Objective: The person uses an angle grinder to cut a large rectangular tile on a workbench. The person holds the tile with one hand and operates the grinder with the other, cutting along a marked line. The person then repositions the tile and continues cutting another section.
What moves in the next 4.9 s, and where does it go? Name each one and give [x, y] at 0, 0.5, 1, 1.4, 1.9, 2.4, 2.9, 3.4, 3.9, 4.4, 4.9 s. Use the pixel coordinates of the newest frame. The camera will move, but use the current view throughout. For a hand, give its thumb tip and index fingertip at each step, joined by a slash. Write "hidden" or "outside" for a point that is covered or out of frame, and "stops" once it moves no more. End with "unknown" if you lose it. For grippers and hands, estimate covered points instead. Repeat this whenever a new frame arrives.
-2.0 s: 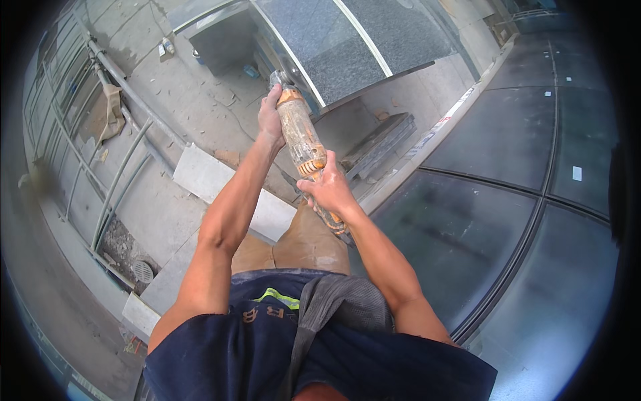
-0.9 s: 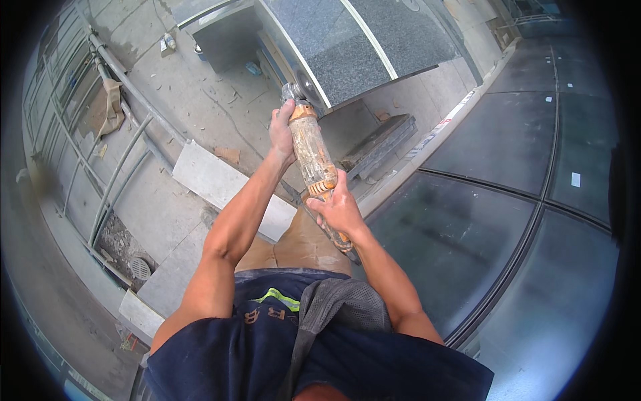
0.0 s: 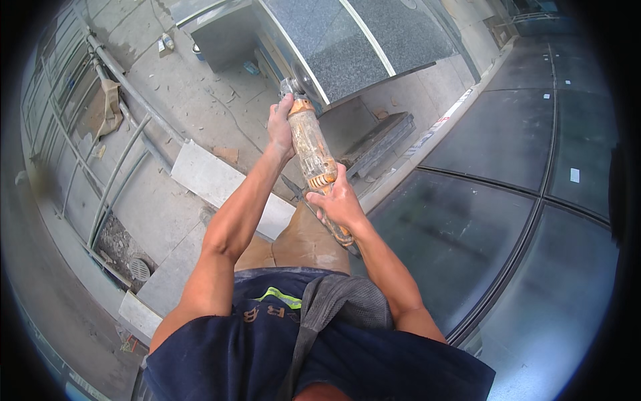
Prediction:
orange angle grinder: [311, 148] [316, 160] [315, 155] [309, 136] [315, 156] [318, 161] [311, 147] [316, 153] [319, 162] [312, 151] [315, 145]
left hand: [285, 94]/[300, 100] [291, 105]/[306, 113] [287, 101]/[305, 108] [281, 84]/[303, 93] [290, 101]/[304, 109] [291, 107]/[304, 114] [284, 95]/[306, 103] [289, 99]/[307, 106] [293, 110]/[309, 117] [286, 98]/[304, 106] [289, 93]/[308, 100]
right hand: [308, 193]/[328, 167] [313, 207]/[333, 178] [311, 200]/[332, 173] [305, 182]/[324, 156] [312, 202]/[331, 175] [312, 209]/[333, 179] [309, 194]/[328, 166] [313, 200]/[331, 172] [317, 211]/[335, 182] [310, 199]/[329, 172] [312, 192]/[330, 167]

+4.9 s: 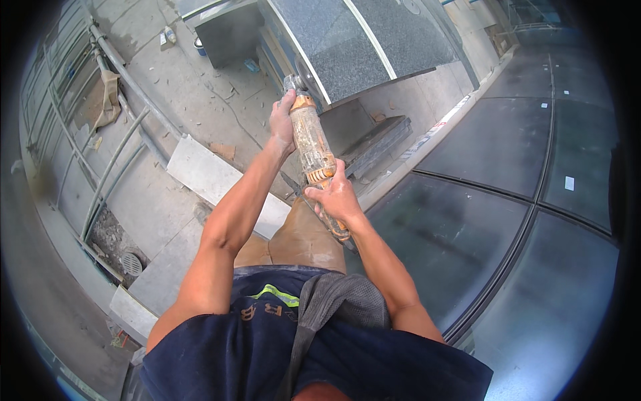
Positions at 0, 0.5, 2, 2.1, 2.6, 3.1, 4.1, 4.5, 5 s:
orange angle grinder: [311, 142] [315, 155] [309, 150] [309, 145] [304, 157] [307, 157] [311, 164] [314, 158] [307, 148]
left hand: [289, 89]/[306, 98] [292, 103]/[305, 110] [289, 98]/[296, 105] [288, 92]/[299, 100] [284, 104]/[293, 111] [286, 104]/[303, 112] [289, 110]/[303, 117] [293, 105]/[309, 114] [286, 97]/[296, 105]
right hand: [307, 189]/[326, 164] [309, 203]/[328, 178] [305, 198]/[326, 171] [304, 192]/[325, 165] [304, 205]/[323, 176] [307, 206]/[327, 177] [310, 212]/[329, 183] [312, 206]/[331, 178] [305, 196]/[325, 169]

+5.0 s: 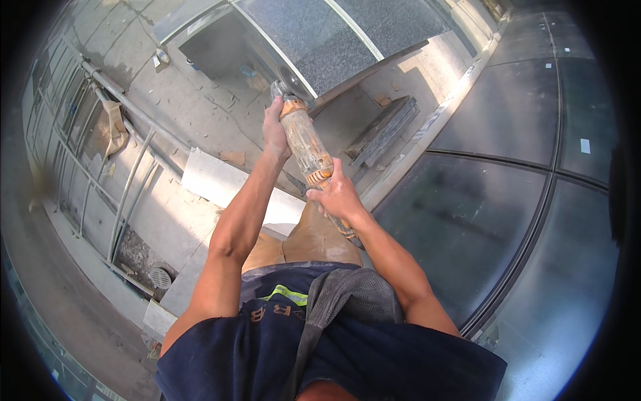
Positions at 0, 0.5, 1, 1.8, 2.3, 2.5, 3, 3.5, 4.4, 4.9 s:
orange angle grinder: [306, 144] [312, 159] [306, 141] [310, 159] [304, 142] [303, 148] [308, 160] [305, 145] [306, 160] [294, 166]
left hand: [277, 98]/[289, 103] [279, 110]/[299, 114] [277, 94]/[292, 99] [276, 109]/[300, 114] [272, 96]/[293, 100] [273, 101]/[289, 104] [277, 111]/[296, 115] [270, 98]/[295, 102] [272, 113]/[298, 116] [255, 122]/[287, 124]
right hand: [309, 192]/[327, 162] [316, 206]/[332, 176] [310, 191]/[328, 161] [315, 206]/[331, 174] [308, 191]/[326, 160] [308, 193]/[324, 164] [314, 206]/[330, 174] [309, 192]/[325, 162] [312, 210]/[331, 176] [304, 213]/[320, 178]

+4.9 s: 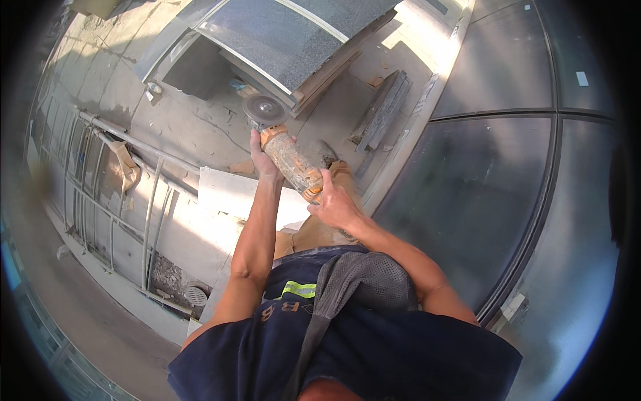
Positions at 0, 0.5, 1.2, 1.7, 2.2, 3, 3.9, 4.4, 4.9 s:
orange angle grinder: [291, 164] [199, 212] [175, 239] [179, 245] [171, 239] [113, 326] hidden hidden hidden
left hand: [247, 132]/[277, 126] [159, 207]/[188, 188] [146, 251]/[152, 223] [152, 263]/[153, 237] [147, 254]/[150, 229] [115, 348]/[101, 326] unknown
right hand: [310, 206]/[319, 170] [240, 246]/[234, 213] [224, 252]/[203, 223] [224, 247]/[195, 222] [218, 245]/[191, 219] [134, 310]/[111, 300] unknown

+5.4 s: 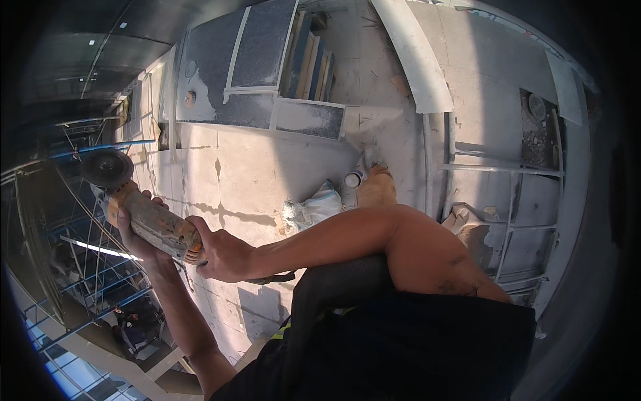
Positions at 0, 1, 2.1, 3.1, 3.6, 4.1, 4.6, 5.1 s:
orange angle grinder: [160, 226] [253, 106] [256, 104] [256, 108] [256, 109] [259, 108] [258, 115] [256, 113]
left hand: [124, 208]/[141, 187] [268, 68]/[272, 78] [272, 73]/[272, 78] [271, 78]/[270, 82] [271, 78]/[271, 82] [273, 76]/[273, 81] [272, 82]/[272, 86] [269, 83]/[268, 85]
right hand: [204, 267]/[192, 219] [230, 137]/[253, 128] [234, 136]/[253, 125] [233, 139]/[251, 131] [235, 142]/[253, 131] [238, 141]/[257, 128] [237, 145]/[254, 135] [235, 145]/[251, 136]

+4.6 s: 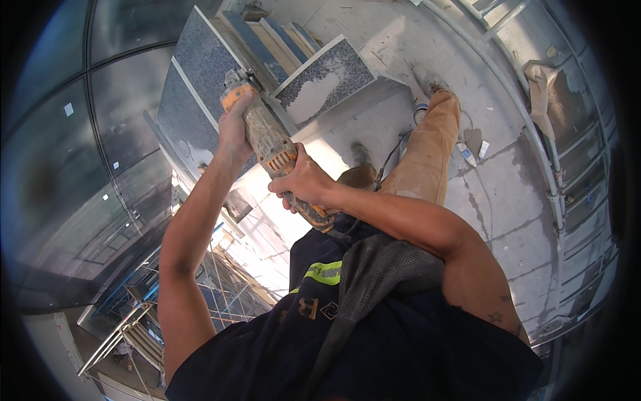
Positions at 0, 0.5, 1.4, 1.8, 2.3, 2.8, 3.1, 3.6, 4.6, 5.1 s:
orange angle grinder: [266, 134] [265, 134] [222, 130] [204, 163] [219, 144] [220, 98] [206, 84] [199, 41] stops
left hand: [248, 90]/[256, 95] [248, 95]/[253, 98] [187, 85]/[205, 81] [162, 129]/[180, 120] [177, 104]/[199, 100] [167, 63]/[200, 62] [171, 47]/[190, 50] [178, 13]/[194, 20] stops
right hand: [270, 185]/[283, 158] [268, 187]/[281, 161] [246, 188]/[257, 144] [238, 219]/[242, 163] [249, 203]/[253, 149] [236, 162]/[253, 114] [213, 143]/[234, 102] [196, 75]/[216, 53] stops

